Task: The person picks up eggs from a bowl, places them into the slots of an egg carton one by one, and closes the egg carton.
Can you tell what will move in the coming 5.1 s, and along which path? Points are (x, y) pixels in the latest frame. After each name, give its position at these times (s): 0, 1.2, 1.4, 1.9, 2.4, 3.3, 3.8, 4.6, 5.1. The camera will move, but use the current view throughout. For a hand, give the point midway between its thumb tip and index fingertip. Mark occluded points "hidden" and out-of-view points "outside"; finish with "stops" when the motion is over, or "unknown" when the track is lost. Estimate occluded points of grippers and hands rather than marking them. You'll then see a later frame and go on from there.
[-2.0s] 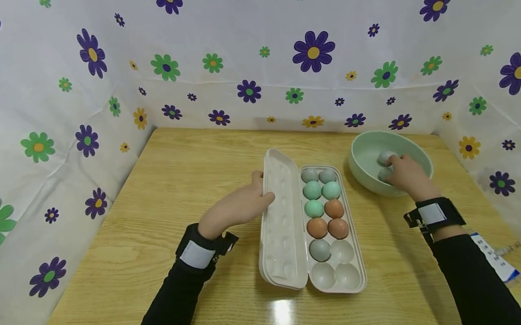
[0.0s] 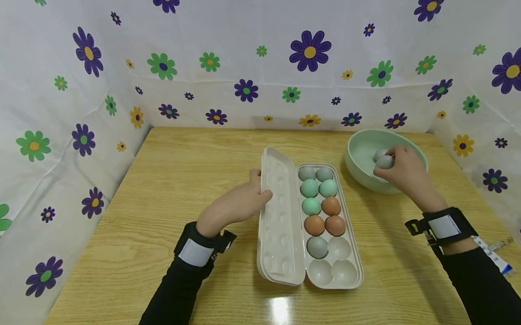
gray egg: (386, 162) (360, 217) (351, 230) (342, 246) stops
right hand: (367, 163) (341, 214) (334, 228) (326, 241) (326, 242) (340, 204) (364, 167) (374, 167) (372, 168)

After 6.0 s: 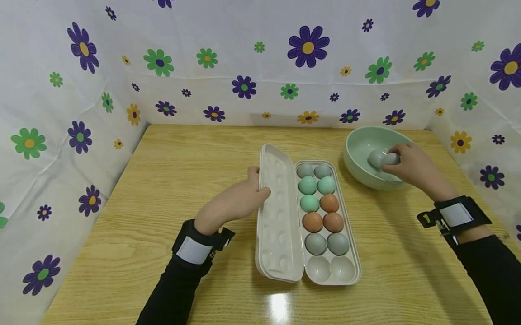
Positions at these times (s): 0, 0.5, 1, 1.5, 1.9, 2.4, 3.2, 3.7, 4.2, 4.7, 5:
gray egg: (390, 160) (382, 166) (365, 186) (336, 231) (320, 263) (319, 266) stops
right hand: (370, 161) (362, 168) (345, 187) (318, 227) (304, 258) (302, 263) (303, 261) (315, 230) (336, 177) (350, 154) (355, 158)

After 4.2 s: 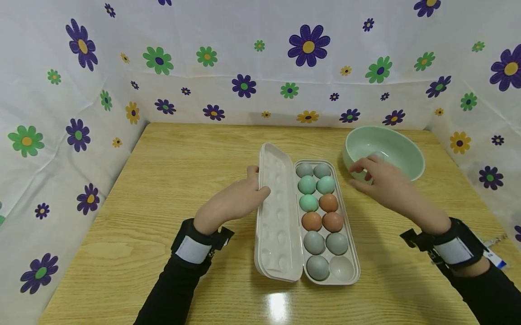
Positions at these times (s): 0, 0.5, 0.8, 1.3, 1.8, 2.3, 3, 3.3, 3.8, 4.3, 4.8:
gray egg: (374, 157) (374, 157) (372, 161) (372, 162) (376, 158) (379, 154) (375, 166) (375, 177) (368, 200) (352, 235) (343, 264)
right hand: (336, 177) (349, 154) (355, 158) (355, 164) (359, 160) (361, 156) (357, 165) (355, 177) (347, 200) (333, 232) (325, 258)

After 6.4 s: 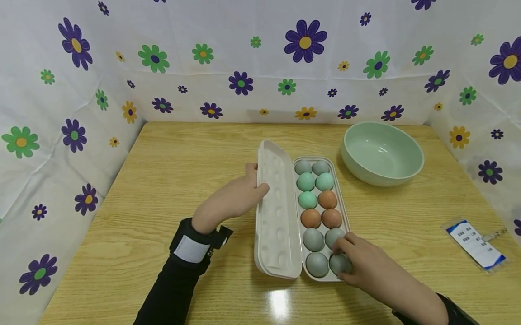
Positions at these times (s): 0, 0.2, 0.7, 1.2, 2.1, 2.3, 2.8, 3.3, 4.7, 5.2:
white plastic egg carton: (303, 214) (304, 213) (313, 212) (319, 210) (325, 209) (326, 209) (327, 211) (325, 214) stops
left hand: (254, 173) (256, 171) (269, 163) (288, 178) (317, 206) (319, 209) unknown
right hand: (324, 259) (323, 259) (333, 234) (336, 229) (350, 217) (356, 207) (343, 195) (329, 197) stops

